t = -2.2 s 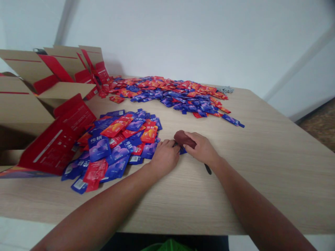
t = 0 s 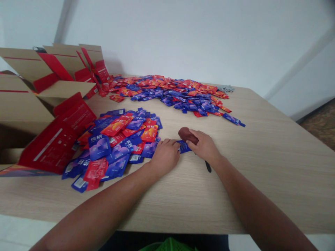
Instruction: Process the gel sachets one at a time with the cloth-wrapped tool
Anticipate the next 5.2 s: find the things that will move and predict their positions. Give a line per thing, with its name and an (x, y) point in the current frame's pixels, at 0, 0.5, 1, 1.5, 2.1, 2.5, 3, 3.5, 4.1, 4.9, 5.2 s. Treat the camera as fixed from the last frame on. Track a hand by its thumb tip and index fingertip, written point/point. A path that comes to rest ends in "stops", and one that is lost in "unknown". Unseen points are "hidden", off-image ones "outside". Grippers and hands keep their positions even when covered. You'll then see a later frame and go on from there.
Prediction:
brown cloth-wrapped tool with black handle: (189, 137) (187, 140) (195, 134) (195, 133) (193, 133) (193, 134) (192, 133) (192, 133) (191, 132) (191, 131) (197, 129)
purple gel sachet: (183, 146) (182, 149) (186, 146) (185, 145) (149, 139) (118, 133) stops
purple gel sachet: hidden hidden hidden hidden hidden hidden hidden hidden (176, 105) (179, 104) (180, 112)
left hand: (179, 151)/(180, 148) (178, 151)/(181, 147) (179, 152)/(181, 147) (176, 149)/(181, 146) (130, 121)/(134, 120) (127, 139)/(125, 139) (169, 136)/(170, 137) (178, 115)/(179, 111) (179, 108)/(177, 107) (178, 107)/(176, 107) (176, 115)/(174, 118)
right hand: (188, 141)/(187, 130) (186, 145)/(182, 134) (194, 137)/(194, 128) (194, 136)/(195, 126) (193, 137)/(193, 127) (192, 138)/(192, 127) (192, 137)/(192, 127) (190, 136)/(191, 126) (190, 135)/(190, 127) (190, 133)/(191, 126) (196, 129)/(195, 125)

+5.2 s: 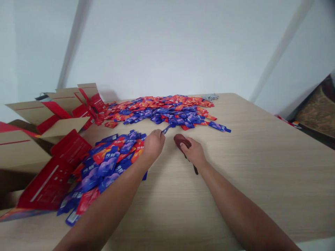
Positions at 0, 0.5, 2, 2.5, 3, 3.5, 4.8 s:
brown cloth-wrapped tool with black handle: (184, 144) (187, 143) (176, 160) (176, 155) (180, 150) (177, 156) (180, 151)
purple gel sachet: (165, 130) (174, 163) (179, 172) (178, 170) (177, 167) (178, 170) (177, 167)
left hand: (161, 134)/(161, 136) (172, 178)/(174, 175) (178, 184)/(180, 180) (178, 184)/(179, 179) (176, 182)/(180, 178) (175, 180)/(180, 177) (175, 180)/(180, 176)
right hand: (182, 143)/(182, 139) (186, 141)/(186, 139) (178, 165)/(170, 155) (177, 159)/(171, 149) (179, 154)/(176, 144) (178, 160)/(172, 150) (179, 155)/(176, 144)

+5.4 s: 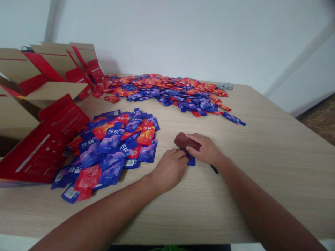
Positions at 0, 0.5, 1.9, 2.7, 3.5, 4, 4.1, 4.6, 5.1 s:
brown cloth-wrapped tool with black handle: (188, 143) (187, 144) (186, 145) (191, 137) (186, 145) (190, 138) (193, 136) (193, 137) (186, 145)
right hand: (189, 148)/(183, 136) (188, 150)/(180, 137) (188, 151)/(180, 139) (190, 142)/(188, 130) (188, 151)/(180, 138) (190, 143)/(187, 131) (192, 141)/(190, 129) (191, 142)/(189, 130) (188, 151)/(180, 138)

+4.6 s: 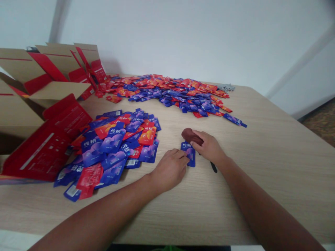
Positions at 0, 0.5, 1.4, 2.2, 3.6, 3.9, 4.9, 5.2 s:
brown cloth-wrapped tool with black handle: (194, 138) (187, 146) (195, 137) (188, 145) (187, 145) (194, 137) (188, 146) (190, 143)
purple gel sachet: (189, 154) (191, 162) (188, 154) (190, 161) (191, 161) (189, 154) (190, 161) (190, 158)
right hand: (192, 143)/(190, 131) (189, 152)/(181, 138) (193, 141)/(192, 130) (188, 150)/(182, 137) (188, 151)/(181, 137) (193, 142)/(192, 131) (189, 154)/(181, 139) (190, 149)/(184, 135)

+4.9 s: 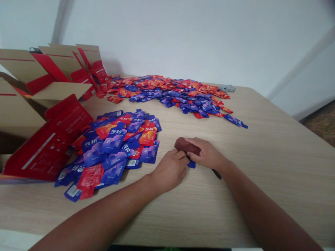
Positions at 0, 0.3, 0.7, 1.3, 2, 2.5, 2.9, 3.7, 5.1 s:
brown cloth-wrapped tool with black handle: (189, 147) (190, 144) (197, 137) (189, 147) (199, 135) (200, 135) (197, 138) (184, 147) (184, 147)
purple gel sachet: (191, 162) (190, 159) (190, 155) (191, 162) (191, 159) (190, 158) (186, 155) hidden hidden
left hand: (186, 168)/(190, 167) (186, 168)/(191, 166) (186, 167)/(191, 165) (186, 168)/(190, 167) (187, 172)/(190, 171) (188, 170)/(194, 163) (180, 159)/(186, 154) (181, 157)/(179, 158) (181, 158)/(179, 159)
right hand: (190, 155)/(182, 140) (191, 149)/(185, 135) (196, 142)/(195, 130) (190, 153)/(183, 139) (197, 139)/(199, 129) (197, 139)/(199, 128) (195, 142)/(194, 130) (184, 153)/(181, 141) (184, 152)/(179, 140)

